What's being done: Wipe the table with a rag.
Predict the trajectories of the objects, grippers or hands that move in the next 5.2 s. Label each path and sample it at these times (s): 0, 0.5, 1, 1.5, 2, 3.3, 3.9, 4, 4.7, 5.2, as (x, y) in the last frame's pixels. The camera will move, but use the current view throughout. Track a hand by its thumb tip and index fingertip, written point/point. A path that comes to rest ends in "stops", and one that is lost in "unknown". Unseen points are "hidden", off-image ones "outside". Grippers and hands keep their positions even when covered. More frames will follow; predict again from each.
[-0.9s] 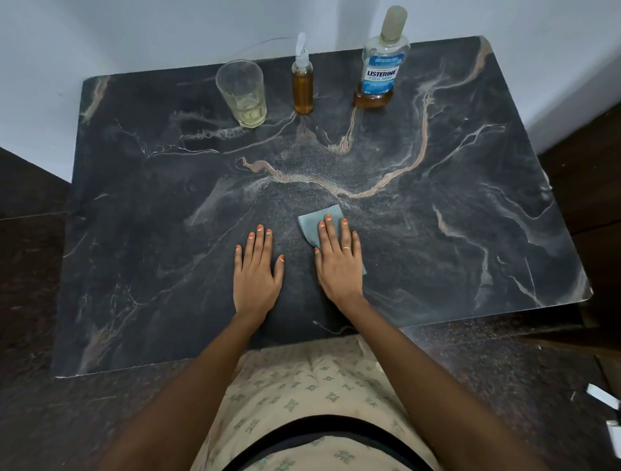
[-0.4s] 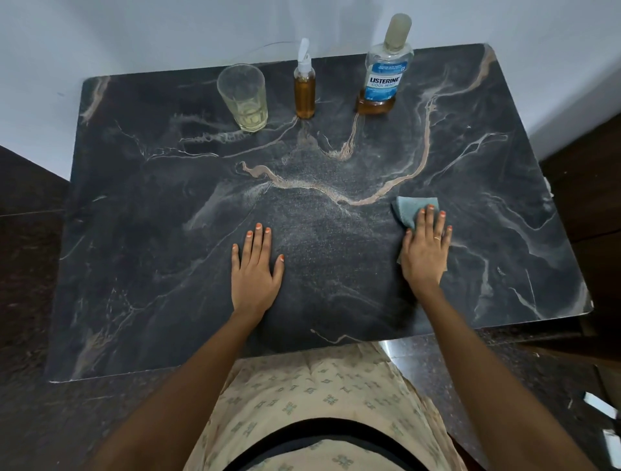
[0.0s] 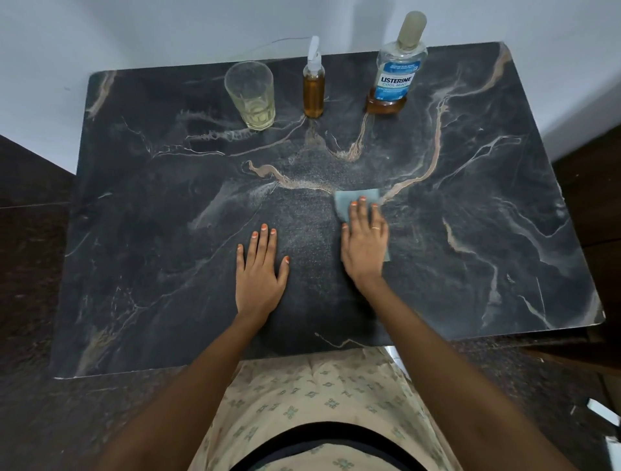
folded light blue rag: (362, 225) (344, 222) (392, 194) (296, 204) (327, 189) (330, 166) (336, 195) (330, 202) (436, 186) (377, 213)
right hand: (345, 223)/(355, 200) (336, 229)/(340, 204) (378, 189)/(390, 170) (291, 213)/(287, 189) (315, 197)/(314, 174) (323, 170)/(321, 152) (322, 199)/(323, 179) (317, 208)/(318, 188) (432, 184)/(437, 167) (374, 215)/(373, 192)

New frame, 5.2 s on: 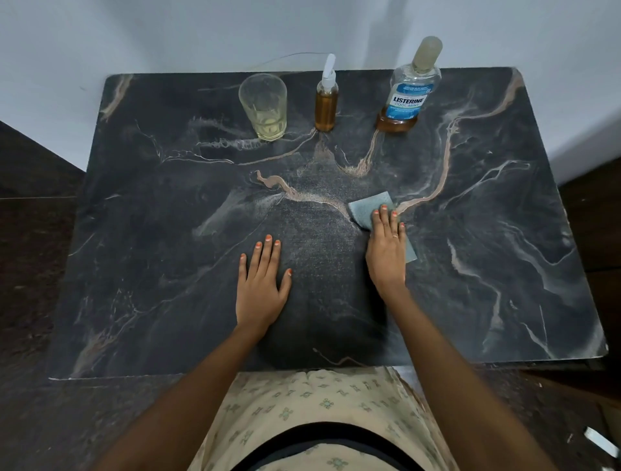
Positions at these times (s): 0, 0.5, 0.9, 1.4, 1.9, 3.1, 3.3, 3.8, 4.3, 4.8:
folded light blue rag: (382, 230) (455, 234) (400, 272) (474, 290) (346, 306) (309, 266) (311, 267) (292, 258) (223, 174) (212, 125)
left hand: (287, 269)/(275, 240) (286, 269)/(275, 240) (286, 270)/(275, 241) (286, 270)/(274, 242) (285, 270)/(274, 241) (284, 263)/(278, 245) (293, 260)/(284, 247) (284, 256)/(272, 229) (213, 182)/(207, 167) (200, 137)/(197, 117)
right hand: (379, 232)/(379, 209) (453, 238)/(454, 215) (392, 273)/(397, 249) (469, 294)/(474, 273) (338, 311)/(340, 284) (297, 266)/(300, 245) (318, 263)/(320, 244) (300, 252)/(292, 233) (234, 173)/(232, 162) (228, 132)/(225, 115)

